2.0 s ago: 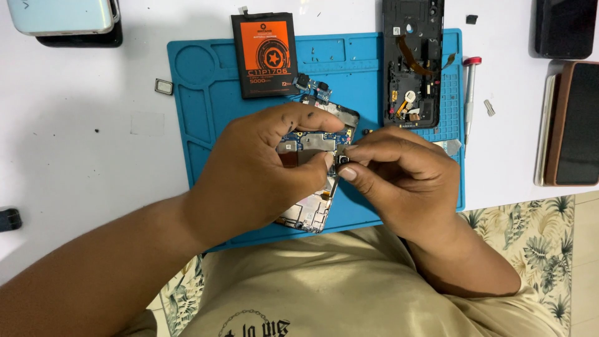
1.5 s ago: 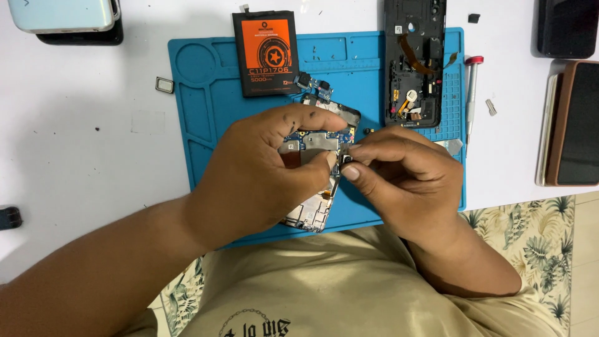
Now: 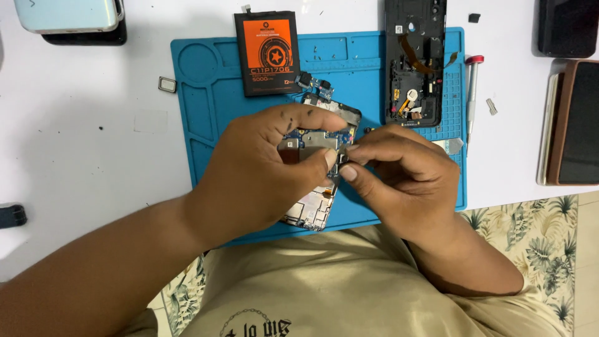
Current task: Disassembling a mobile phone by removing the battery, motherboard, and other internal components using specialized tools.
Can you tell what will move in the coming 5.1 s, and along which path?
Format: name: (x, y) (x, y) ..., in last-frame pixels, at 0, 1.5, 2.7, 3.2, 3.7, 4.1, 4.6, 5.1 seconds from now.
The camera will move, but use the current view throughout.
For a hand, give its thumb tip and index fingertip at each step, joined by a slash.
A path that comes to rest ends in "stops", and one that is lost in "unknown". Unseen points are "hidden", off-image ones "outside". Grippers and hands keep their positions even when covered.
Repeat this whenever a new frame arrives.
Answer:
blue phone motherboard: (314, 147) (314, 139) (314, 133) (322, 146) (316, 136) (311, 123) (313, 122) (315, 120)
square rear camera module: (343, 157) (346, 147) (346, 134) (357, 143) (348, 140) (342, 126) (344, 126) (347, 123)
left hand: (330, 154)/(341, 129) (332, 149)/(341, 115) (329, 144)/(336, 113) (335, 155)/(343, 123) (331, 147)/(336, 110) (327, 132)/(323, 106) (328, 132)/(323, 105) (333, 132)/(337, 94)
right hand: (344, 165)/(352, 153) (358, 161)/(371, 137) (427, 104)/(432, 92) (368, 147)/(367, 149) (417, 115)/(422, 116) (421, 103)/(426, 87) (419, 109)/(423, 106) (472, 105)/(480, 99)

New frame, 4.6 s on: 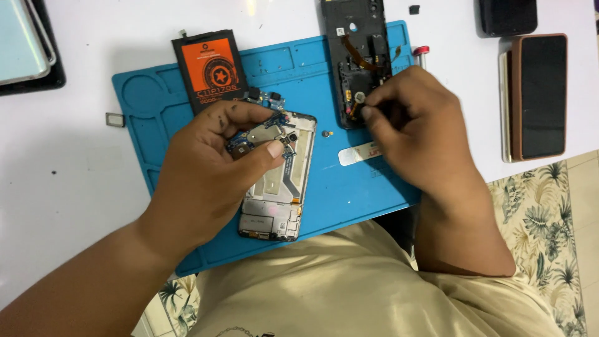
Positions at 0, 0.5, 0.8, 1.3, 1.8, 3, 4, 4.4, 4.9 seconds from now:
blue phone motherboard: (261, 139) (261, 137) (260, 142) (260, 152) (262, 157) (262, 158) (263, 158) (264, 144) (286, 154)
square rear camera module: (293, 138) (293, 136) (293, 136) (293, 146) (294, 152) (294, 154) (293, 158) (299, 139) (303, 146)
small secondary camera module: hidden hidden (310, 160) (297, 160) (297, 162) (296, 164) (294, 167) (302, 149) (312, 147)
left hand: (277, 146)/(270, 119) (279, 147)/(279, 108) (278, 147)/(284, 115) (279, 160)/(285, 126) (283, 167)/(289, 130) (282, 170)/(290, 135) (285, 173)/(287, 138) (277, 154)/(283, 118) (290, 166)/(273, 122)
right hand: (370, 108)/(372, 106) (409, 102)/(417, 95) (319, 167)/(321, 160) (305, 163)/(304, 157) (304, 164)/(302, 159) (304, 167)/(301, 164) (299, 173)/(298, 167) (308, 173)/(318, 147) (311, 159)/(315, 155)

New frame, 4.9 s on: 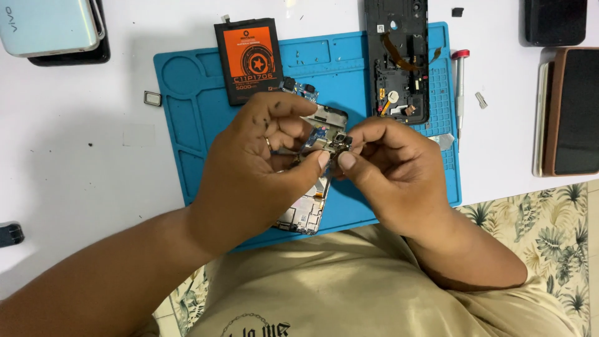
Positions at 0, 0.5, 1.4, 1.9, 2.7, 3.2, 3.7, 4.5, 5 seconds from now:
blue phone motherboard: (320, 146) (325, 150) (304, 153) (308, 148) (310, 148) (309, 148) (314, 152) stops
square rear camera module: (340, 139) (342, 145) (312, 129) (313, 124) (319, 121) (317, 122) (321, 126) (322, 135) (325, 136)
small secondary camera module: (348, 140) (351, 147) (321, 131) (322, 125) (328, 123) (326, 123) (330, 126) (331, 136) (334, 137)
small metal connector bracket: hidden hidden hidden hidden (355, 146) (342, 145) (329, 143) stops
left hand: (324, 158)/(312, 112) (330, 166)/(323, 119) (310, 142)/(300, 103) (312, 135)/(304, 102) (302, 142)/(304, 104) (300, 141)/(302, 103) (309, 151)/(304, 106) (311, 153)/(307, 113) (312, 155)/(308, 112)
right hand: (344, 153)/(348, 149) (344, 153)/(352, 160) (418, 121)/(423, 100) (406, 117)/(403, 107) (361, 160)/(354, 129) (359, 149)/(362, 145) (335, 142)/(341, 143) (335, 145)/(347, 142) (340, 147)/(351, 137)

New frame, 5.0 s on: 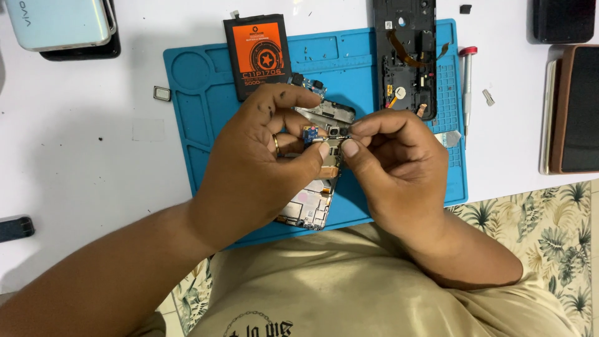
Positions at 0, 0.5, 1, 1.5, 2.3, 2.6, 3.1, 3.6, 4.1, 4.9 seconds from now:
blue phone motherboard: (326, 147) (327, 151) (327, 152) (307, 136) (304, 133) (301, 130) (307, 129) (312, 133) (314, 136) (321, 140)
square rear camera module: (334, 131) (336, 135) (335, 138) (304, 104) (299, 103) (289, 96) (304, 96) (313, 109) (315, 110) (325, 123)
small secondary camera module: (343, 132) (345, 135) (344, 139) (313, 102) (308, 102) (298, 92) (310, 99) (323, 107) (324, 108) (335, 120)
small metal connector bracket: (337, 140) (337, 143) (325, 129) (314, 115) hidden hidden (310, 107) (317, 120) (318, 122) (328, 133)
small camera module with copper foil: (421, 110) (421, 110) (421, 110) (421, 110) (429, 116) hidden hidden hidden (349, 137) (343, 138)
left hand: (321, 150)/(318, 107) (327, 152)/(320, 110) (325, 149)/(315, 110) (300, 118)/(289, 87) (304, 117)/(294, 84) (295, 110)/(285, 75) (320, 146)/(293, 71) (322, 148)/(304, 79) (327, 152)/(309, 83) (333, 152)/(317, 88)
right hand: (349, 142)/(359, 132) (348, 144)/(360, 133) (348, 146)/(362, 138) (447, 107)/(440, 92) (437, 112)/(447, 115) (375, 129)/(367, 114) (372, 125)/(357, 119) (365, 134)/(364, 123) (356, 136)/(353, 129) (349, 140)/(354, 139)

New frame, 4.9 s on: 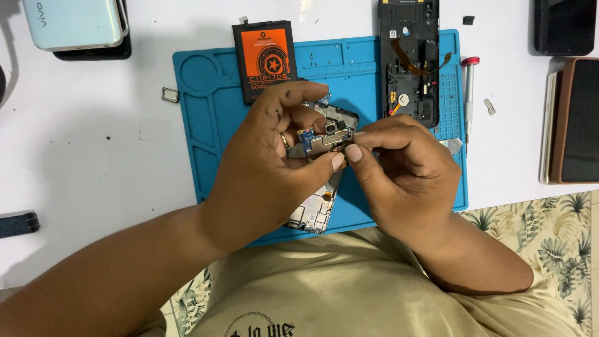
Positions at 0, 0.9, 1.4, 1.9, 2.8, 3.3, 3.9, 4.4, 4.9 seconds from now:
blue phone motherboard: (327, 144) (324, 147) (321, 147) (322, 150) (323, 161) (326, 156) (323, 152) (328, 148) (329, 147)
square rear camera module: (330, 128) (325, 134) (323, 136) (326, 138) (331, 143) (333, 146) (327, 140) (333, 134) (335, 130)
small secondary camera module: (341, 125) (336, 130) (334, 133) (338, 136) (342, 141) (344, 144) (338, 140) (343, 131) (345, 128)
small camera module with copper foil: (347, 143) (346, 144) (343, 146) (345, 148) (348, 155) (347, 154) (344, 154) (348, 146) (349, 145)
left hand: (338, 157)/(324, 94) (338, 156)/(327, 97) (332, 158)/(323, 95) (334, 159)/(323, 92) (334, 170)/(329, 96) (336, 168)/(326, 93) (329, 165)/(323, 89) (333, 160)/(322, 87) (328, 160)/(322, 89)
right hand: (353, 145)/(359, 144) (351, 147)/(357, 146) (347, 150)/(355, 150) (349, 151)/(355, 148) (353, 160)/(360, 159) (353, 155)/(361, 156) (348, 156)/(354, 157) (350, 149)/(357, 150) (351, 146)/(359, 149)

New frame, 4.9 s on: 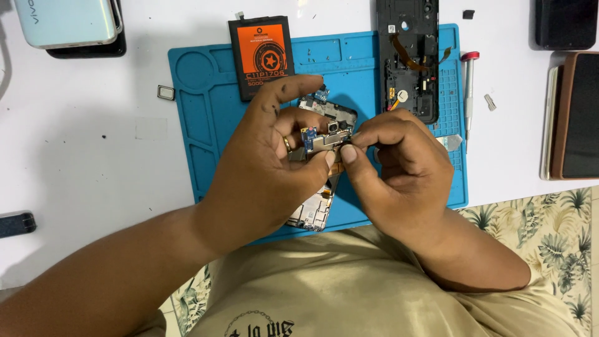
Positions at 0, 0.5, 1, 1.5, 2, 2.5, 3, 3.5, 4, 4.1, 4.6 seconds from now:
blue phone motherboard: (327, 144) (330, 145) (329, 146) (336, 158) (337, 154) (333, 147) (336, 147) (337, 150) (337, 150) (338, 150) (323, 130)
square rear camera module: (333, 127) (338, 132) (337, 133) (347, 149) (345, 145) (341, 134) (346, 136) (349, 138) (349, 141) (349, 140) (325, 114)
small secondary camera module: (343, 125) (348, 130) (348, 130) (349, 131) (350, 131) (351, 132) (356, 136) (359, 139) (358, 141) (359, 141) (335, 114)
small camera module with copper foil: (347, 142) (349, 144) (351, 152) (357, 158) (355, 151) (352, 147) hidden hidden hidden hidden hidden
left hand: (326, 158)/(319, 86) (331, 158)/(321, 88) (334, 158)/(321, 86) (336, 173)/(328, 100) (334, 169)/(330, 98) (334, 164)/(321, 87) (335, 161)/(323, 86) (338, 163)/(327, 87) (335, 165)/(325, 82) (338, 164)/(321, 77) (332, 144)/(309, 72)
right hand: (350, 143)/(357, 146) (348, 147)/(359, 150) (350, 156)/(365, 156) (356, 163)/(374, 165) (354, 153)/(369, 157) (351, 152)/(366, 152) (350, 156)/(375, 145) (353, 157)/(377, 142) (349, 157)/(383, 126) (353, 157)/(381, 126) (338, 160)/(368, 115)

